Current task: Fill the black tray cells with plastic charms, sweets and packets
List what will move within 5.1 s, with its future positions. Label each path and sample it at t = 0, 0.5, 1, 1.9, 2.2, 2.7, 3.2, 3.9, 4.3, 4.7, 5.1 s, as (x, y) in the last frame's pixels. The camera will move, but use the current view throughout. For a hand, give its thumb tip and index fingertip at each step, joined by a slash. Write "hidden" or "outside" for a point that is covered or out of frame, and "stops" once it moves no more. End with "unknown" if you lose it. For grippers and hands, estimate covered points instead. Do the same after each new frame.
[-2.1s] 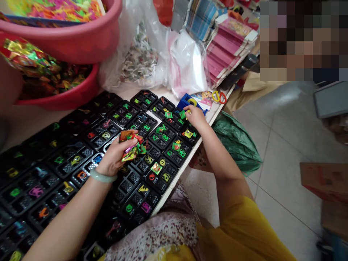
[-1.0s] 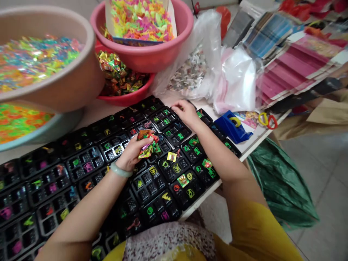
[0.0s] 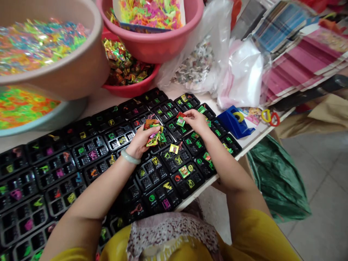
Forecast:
bunch of colourful foil packets: (154, 133) (142, 133) (146, 141) (138, 143) (132, 141) (108, 150) (127, 155) (137, 173) (103, 176) (93, 175) (108, 170)
red foil packet: (181, 115) (179, 109) (161, 109) stops
orange-green foil packet: hidden hidden hidden hidden (139, 115) (133, 105) stops
red foil packet: hidden hidden hidden hidden hidden (141, 104) (145, 119) stops
gold foil packet: hidden hidden hidden hidden hidden hidden (137, 145) (158, 136) stops
yellow foil packet: hidden hidden hidden hidden hidden hidden hidden (142, 158) (122, 125) (106, 116) (107, 115)
left hand: (161, 127)/(158, 122) (149, 128)/(147, 122) (154, 133)/(153, 126) (145, 139)/(147, 131) (138, 136)/(142, 124) (115, 144)/(120, 131) (134, 145)/(132, 143) (146, 165)/(145, 157) (104, 160)/(108, 158) (94, 162)/(96, 159) (112, 160)/(114, 156)
right hand: (181, 118)/(182, 115) (180, 109)/(179, 108) (144, 123)/(144, 122) (134, 128)/(134, 129) (140, 112)/(139, 112) (139, 103)/(137, 101) (132, 147)/(137, 143) (145, 152)/(146, 152) (120, 121)/(121, 121) (105, 116)/(103, 115) (115, 143)/(117, 146)

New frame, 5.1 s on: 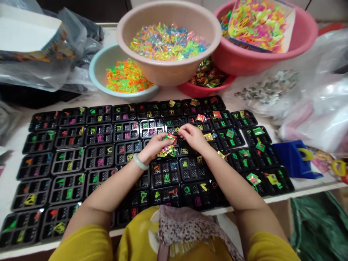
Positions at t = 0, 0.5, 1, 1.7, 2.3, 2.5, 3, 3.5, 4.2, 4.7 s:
bunch of colourful foil packets: (168, 147) (166, 147) (167, 139) (170, 150) (167, 161) (171, 172) (174, 174) (172, 183) (138, 191) (148, 193)
green foil packet: hidden hidden hidden (174, 137) (184, 138) stops
orange foil packet: hidden hidden hidden hidden (174, 150) (189, 155) (195, 162) stops
green foil packet: hidden hidden hidden hidden hidden hidden (183, 173) (201, 185) (199, 189) (198, 191)
left hand: (176, 141)/(173, 138) (172, 136)/(169, 136) (174, 128)/(172, 125) (180, 142)/(176, 141) (177, 154)/(172, 153) (182, 162)/(180, 160) (182, 159)/(181, 163) (183, 177)/(176, 171) (147, 182)/(146, 177) (156, 178)/(154, 176)
right hand: (179, 128)/(179, 131) (179, 119)/(181, 122) (178, 115)/(182, 117) (175, 138)/(177, 137) (183, 145)/(182, 142) (191, 155)/(189, 153) (184, 177)/(186, 176) (205, 182)/(202, 183) (172, 185)/(173, 186) (152, 186)/(156, 184)

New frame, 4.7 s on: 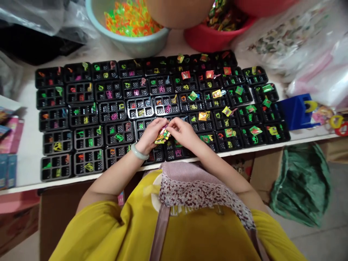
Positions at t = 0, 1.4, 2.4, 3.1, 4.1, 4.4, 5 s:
bunch of colourful foil packets: (162, 135) (157, 120) (142, 119) (143, 93) (132, 87) (125, 90) (120, 95)
yellow foil packet: hidden (164, 119) (176, 119) stops
lime foil packet: hidden hidden hidden (165, 84) (156, 65) stops
yellow-purple foil packet: hidden hidden hidden hidden (140, 83) (139, 78) (162, 82)
left hand: (169, 120)/(166, 123) (163, 113)/(156, 110) (150, 115)/(142, 112) (149, 85)/(144, 85) (142, 81)/(136, 81) (125, 77)/(125, 80) (120, 80)/(119, 87)
right hand: (166, 129)/(169, 128) (163, 119)/(168, 118) (170, 104)/(168, 101) (163, 79)/(162, 80) (134, 74)/(138, 75) (131, 67)/(134, 71) (124, 85)/(127, 85)

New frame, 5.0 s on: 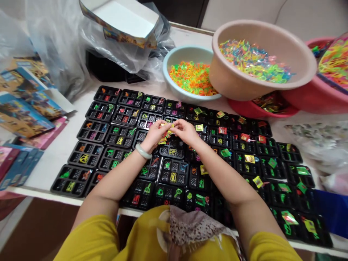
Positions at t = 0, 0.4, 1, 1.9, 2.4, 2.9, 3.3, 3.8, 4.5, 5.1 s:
bunch of colourful foil packets: (165, 133) (163, 137) (162, 150) (162, 174) (159, 186) (149, 184) (142, 192) (125, 197) (117, 196) (119, 187)
green-orange foil packet: hidden hidden (170, 137) (174, 145) stops
red foil packet: hidden hidden hidden (174, 158) (174, 164) (174, 169) stops
red-green foil packet: hidden hidden hidden hidden hidden hidden (149, 179) (137, 189) (138, 192) (140, 188)
lime foil packet: hidden hidden hidden hidden hidden hidden hidden hidden (131, 180) (150, 155)
left hand: (172, 122)/(166, 125) (172, 129)/(168, 128) (169, 138)/(165, 140) (172, 163)/(169, 161) (172, 176)/(168, 174) (152, 172)/(152, 170) (146, 175)/(148, 173) (135, 187)/(133, 180) (126, 186)/(122, 182) (126, 176)/(123, 174)
right hand: (171, 125)/(173, 124) (175, 123)/(177, 122) (171, 135)/(170, 135) (175, 162)/(178, 162) (168, 176)/(171, 172) (153, 201)/(149, 193) (149, 174)/(149, 173) (133, 189)/(137, 182) (134, 188)/(135, 180) (142, 181)/(141, 179)

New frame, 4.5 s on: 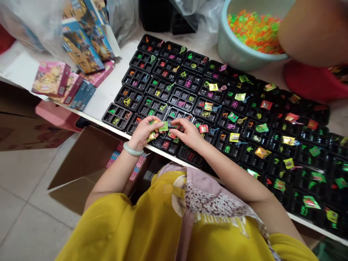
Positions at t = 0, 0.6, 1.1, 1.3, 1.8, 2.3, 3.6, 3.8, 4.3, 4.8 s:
bunch of colourful foil packets: (156, 130) (159, 124) (166, 118) (174, 113) (180, 107) (174, 92) (179, 70) (174, 66) (169, 61) (159, 62)
lime foil packet: (164, 127) (182, 112) (180, 113) (181, 111) (184, 105) (181, 111) stops
yellow foil packet: hidden hidden hidden hidden hidden (187, 93) (192, 72) stops
left hand: (166, 123)/(160, 122) (168, 115)/(161, 116) (169, 101)/(166, 108) (175, 98)/(172, 104) (186, 99)/(183, 101) (176, 86)/(171, 89) (182, 63)/(178, 63) (178, 56)/(174, 57) (172, 57)/(170, 53) (161, 55)/(159, 53)
right hand: (169, 130)/(169, 125) (175, 129)/(173, 128) (167, 125)/(173, 122) (171, 117)/(176, 117) (188, 101)/(188, 99) (190, 89)/(188, 87) (199, 52)/(200, 49) (182, 57)/(183, 56) (177, 46)/(178, 48) (178, 49)/(179, 47)

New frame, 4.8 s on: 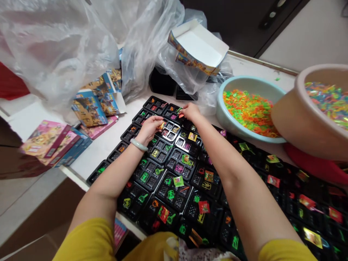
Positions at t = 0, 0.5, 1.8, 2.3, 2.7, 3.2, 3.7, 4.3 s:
orange-red foil packet: (181, 115) (199, 122) stops
orange foil packet: hidden (160, 128) (149, 168) stops
small handful of foil packets: hidden hidden hidden hidden outside (250, 209) (187, 191) (156, 188)
right hand: (181, 111)/(182, 110) (163, 127)/(164, 127) outside (327, 157)/(339, 152) outside (252, 204)/(247, 197) (184, 196)/(178, 186) (162, 180)/(156, 171)

